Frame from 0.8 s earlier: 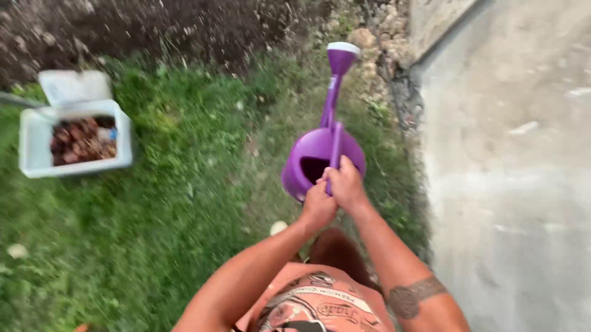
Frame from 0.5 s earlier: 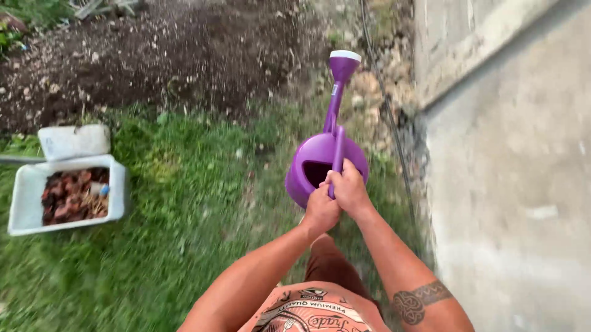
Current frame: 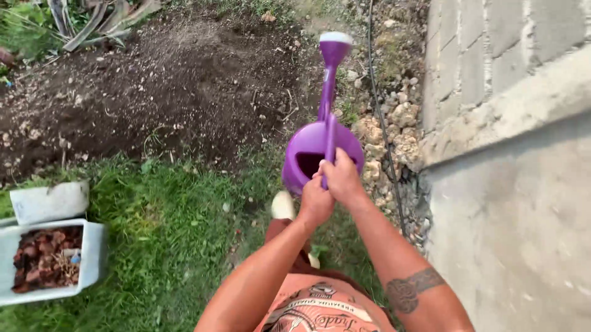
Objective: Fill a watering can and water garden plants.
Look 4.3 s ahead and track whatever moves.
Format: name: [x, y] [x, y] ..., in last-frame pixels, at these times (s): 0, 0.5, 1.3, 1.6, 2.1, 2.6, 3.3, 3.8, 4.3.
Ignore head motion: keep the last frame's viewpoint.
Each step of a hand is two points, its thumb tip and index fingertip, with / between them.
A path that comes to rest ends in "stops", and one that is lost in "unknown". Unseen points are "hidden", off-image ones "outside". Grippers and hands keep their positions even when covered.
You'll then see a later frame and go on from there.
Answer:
purple watering can: [323, 146] [327, 14] outside outside outside outside outside outside outside
left hand: [338, 182]/[336, 179] [336, 39]/[334, 38] outside outside outside outside outside outside outside
right hand: [323, 161]/[322, 156] [327, 27]/[326, 25] outside outside outside outside outside outside outside

